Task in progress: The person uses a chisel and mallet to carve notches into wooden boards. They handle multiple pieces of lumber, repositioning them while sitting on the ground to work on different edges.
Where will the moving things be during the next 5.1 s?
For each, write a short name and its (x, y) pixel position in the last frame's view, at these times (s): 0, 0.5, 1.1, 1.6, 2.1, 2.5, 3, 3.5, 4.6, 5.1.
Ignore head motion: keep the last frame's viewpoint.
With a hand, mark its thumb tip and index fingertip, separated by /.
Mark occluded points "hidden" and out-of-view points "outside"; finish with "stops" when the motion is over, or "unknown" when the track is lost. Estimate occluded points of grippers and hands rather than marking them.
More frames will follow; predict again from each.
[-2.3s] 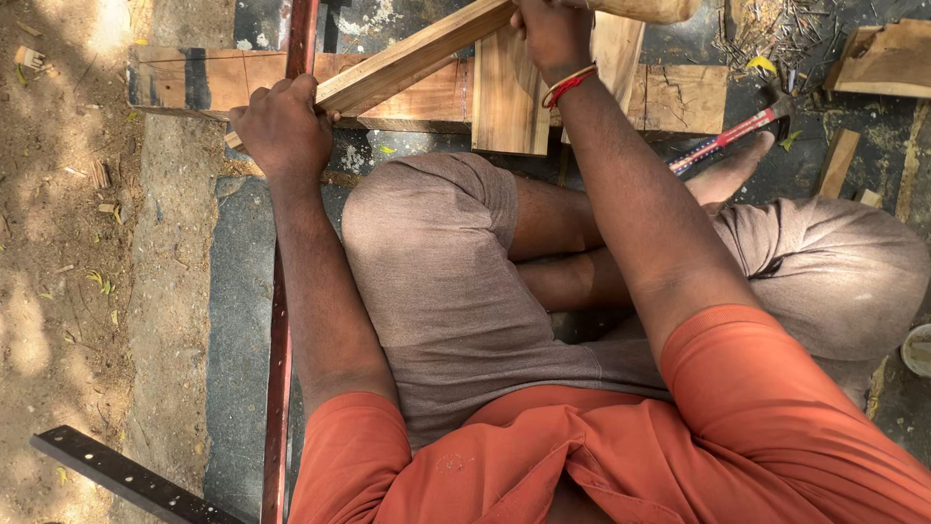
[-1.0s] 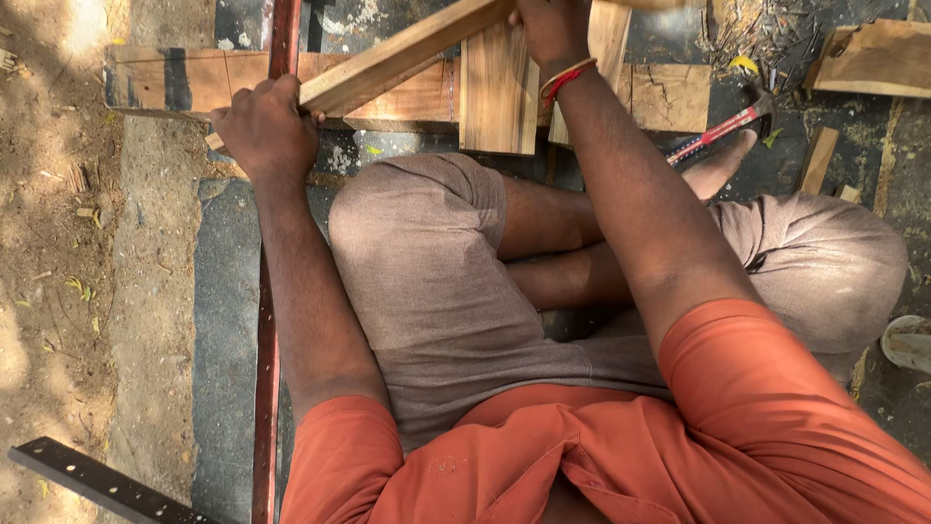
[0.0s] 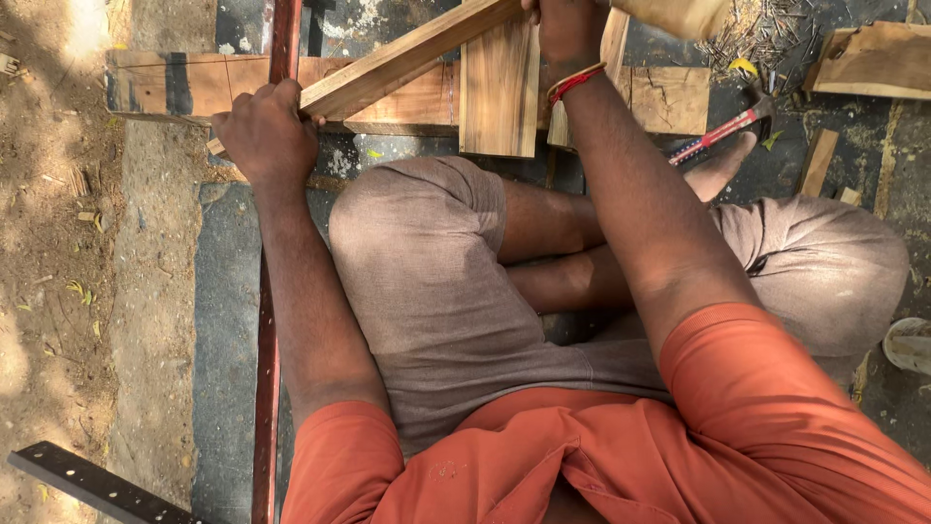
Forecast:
long narrow wooden strip: (407, 55) (404, 48) (402, 45) (442, 22) (418, 20) (407, 27) (378, 50) (376, 62) (385, 52) (386, 72)
wide chisel with wooden handle: hidden hidden outside (781, 57) (868, 127) (839, 97) (830, 96) (852, 128) (808, 98) (817, 69)
left hand: (312, 117)/(292, 108) (314, 117)/(291, 108) (308, 112)/(289, 101) (316, 122)/(285, 101) (438, 35)/(413, 4) (423, 48)/(403, 22) (393, 77)/(382, 44) (406, 83)/(392, 50) (433, 76)/(416, 38) (450, 84)/(437, 37)

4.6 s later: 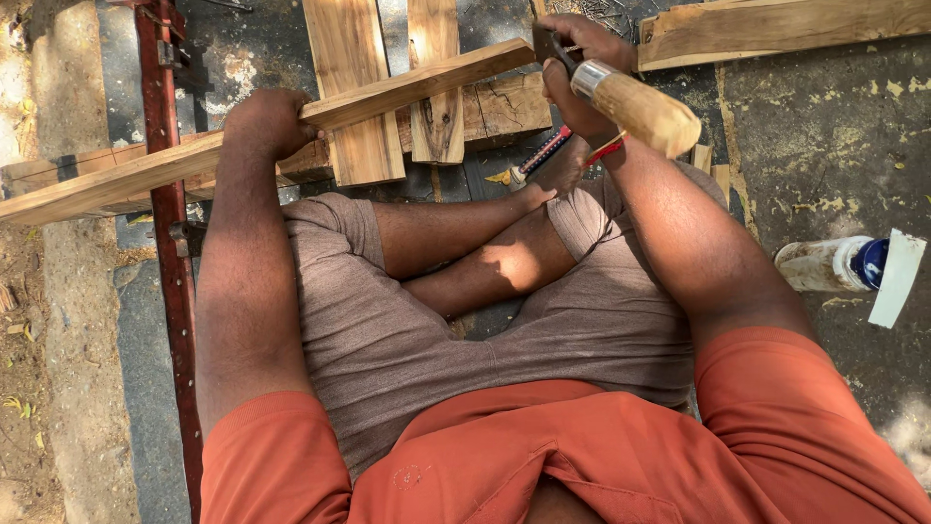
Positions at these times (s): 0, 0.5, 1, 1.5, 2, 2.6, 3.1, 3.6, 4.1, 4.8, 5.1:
long narrow wooden strip: (276, 127) (281, 142) (278, 131) (261, 142) (263, 144) (262, 139) (262, 141) (267, 145) stops
wide chisel with wooden handle: (605, 90) (609, 67) (659, 23) (543, 39) (544, 43) (546, 36) (549, 38) (552, 45) (567, 44) stops
left hand: (323, 138)/(304, 111) (339, 142)/(322, 106) (321, 135)/(310, 121) (349, 137)/(332, 113) (348, 135)/(331, 112) (346, 135)/(335, 109) (350, 136)/(334, 112) (349, 136)/(335, 107) (350, 139)/(331, 115) stops
right hand: (554, 60)/(546, 25) (535, 67)/(533, 46) (529, 11)/(529, 18) (493, 51)/(493, 57) (494, 44)/(489, 55) (496, 45)/(492, 62) (498, 41)/(491, 50) (502, 34)/(495, 45) (506, 33)/(500, 43) (513, 44)/(511, 54) (516, 48)/(514, 50)

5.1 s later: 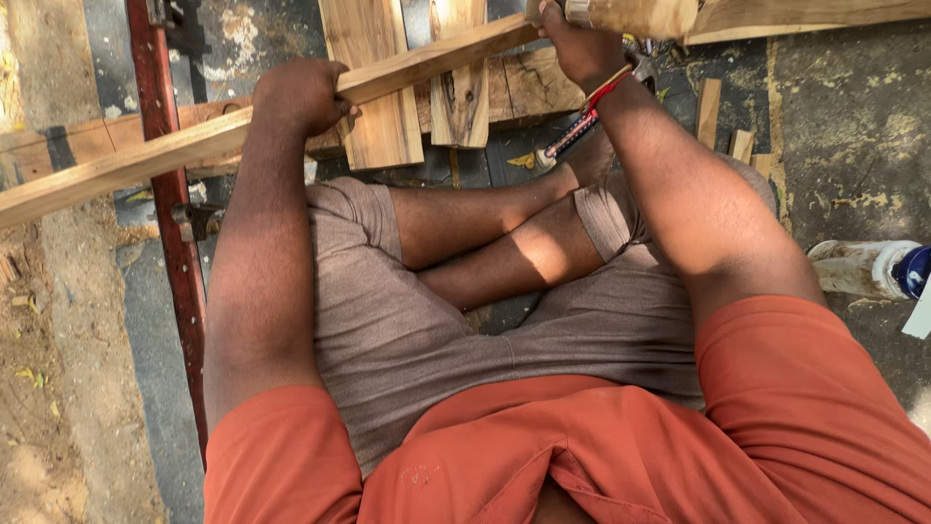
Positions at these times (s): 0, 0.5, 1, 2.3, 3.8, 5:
long narrow wooden strip: (268, 118) (267, 123) (264, 120) (270, 125) (268, 121) (232, 138)
wide chisel with wooden handle: (604, 10) (592, 28) (587, 25) (602, 22) (607, 14) (525, 39)
left hand: (357, 112)/(337, 88) (356, 111)/(341, 79) (356, 112)/(339, 82) (355, 111)/(338, 86) (337, 115)/(316, 98) (346, 118)/(322, 96)
right hand: (550, 11)/(547, 12) (536, 17)/(528, 26) (532, 15)/(522, 25) (546, 5)/(532, 19) (544, 6)/(535, 21) (473, 48)/(467, 47)

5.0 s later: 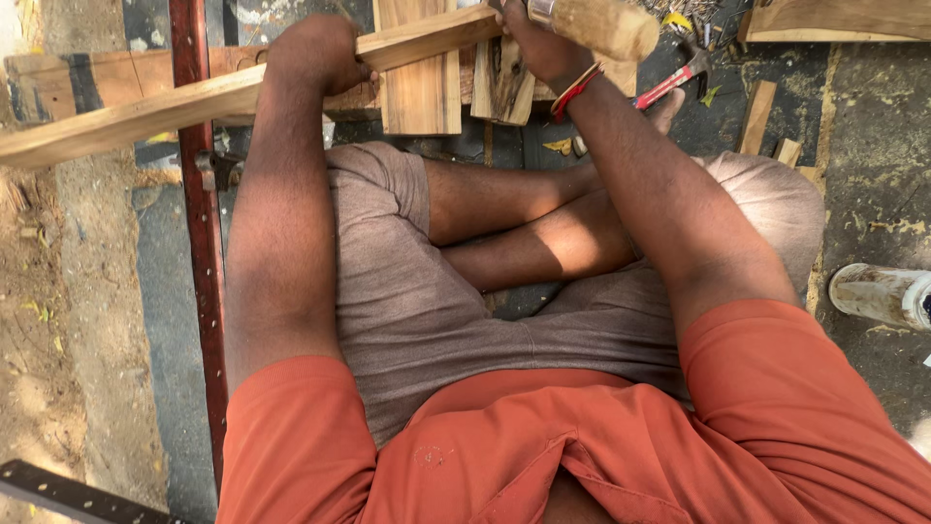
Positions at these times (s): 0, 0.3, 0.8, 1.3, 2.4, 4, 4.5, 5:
long narrow wooden strip: (255, 90) (258, 94) (257, 90) (263, 88) (274, 86) (278, 87) (275, 87) (262, 92)
wide chisel with wooden handle: (567, 15) (579, 22) (574, 11) (596, 2) (629, 1) outside (617, 6) (578, 10)
right hand: (513, 18)/(505, 17) (523, 9)/(517, 15) (520, 0)/(499, 21) (543, 6)/outside outside/(545, 1) outside/(573, 3) outside/(551, 2) outside/(516, 11)

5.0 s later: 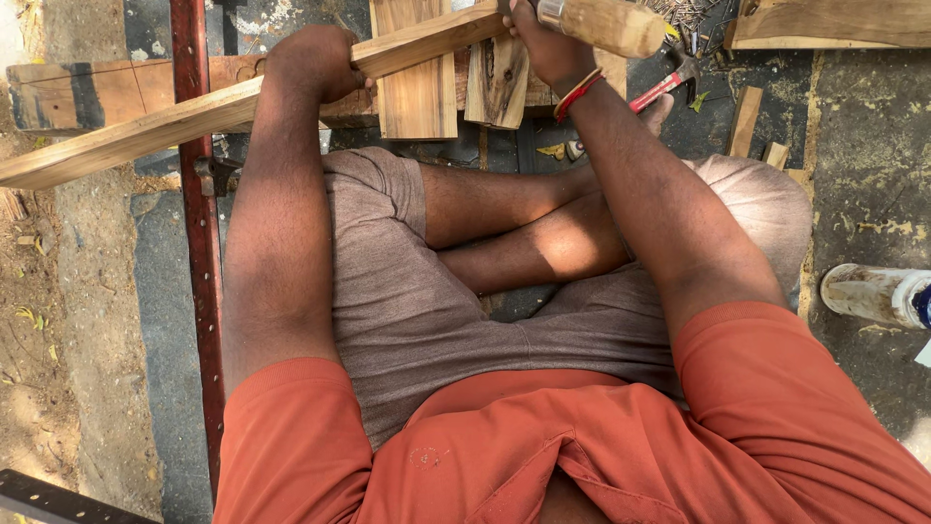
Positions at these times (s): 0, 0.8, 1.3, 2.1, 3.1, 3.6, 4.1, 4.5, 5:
wide chisel with wooden handle: (573, 16) (557, 27) (558, 13) (567, 26) (576, 13) (585, 17) (593, 1) (603, 3) outside
right hand: outside/(513, 17) (494, 3)/(488, 19) (499, 4)/(491, 15) (507, 1)/(501, 11) outside/(512, 5) outside/(514, 3) outside/(531, 2) outside outside

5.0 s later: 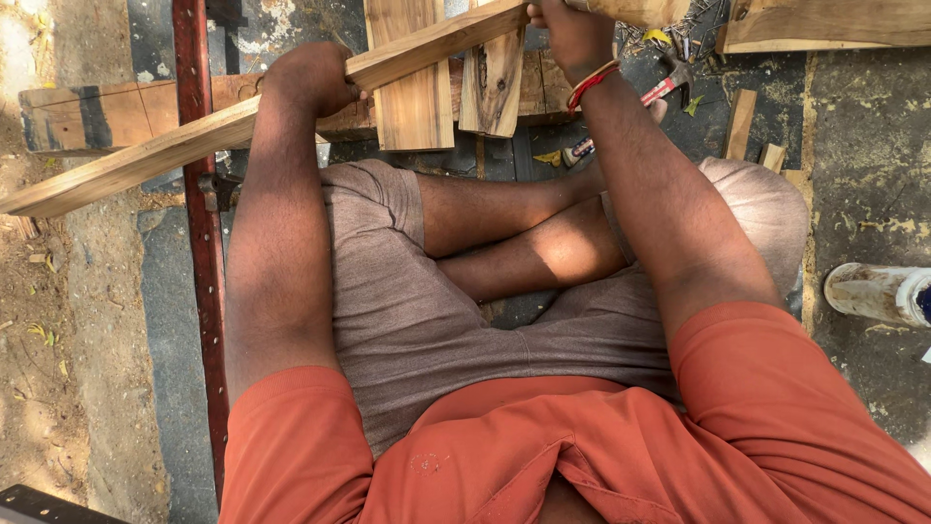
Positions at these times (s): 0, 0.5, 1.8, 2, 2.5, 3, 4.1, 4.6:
wide chisel with wooden handle: (608, 3) (612, 9) (615, 6) (597, 6) (604, 14) (582, 14) (572, 19) (554, 14)
right hand: outside outside/(543, 2) outside/(536, 0) outside/(527, 12) outside/(538, 13) outside/(516, 19) outside/(494, 24) (498, 9)/(488, 29)

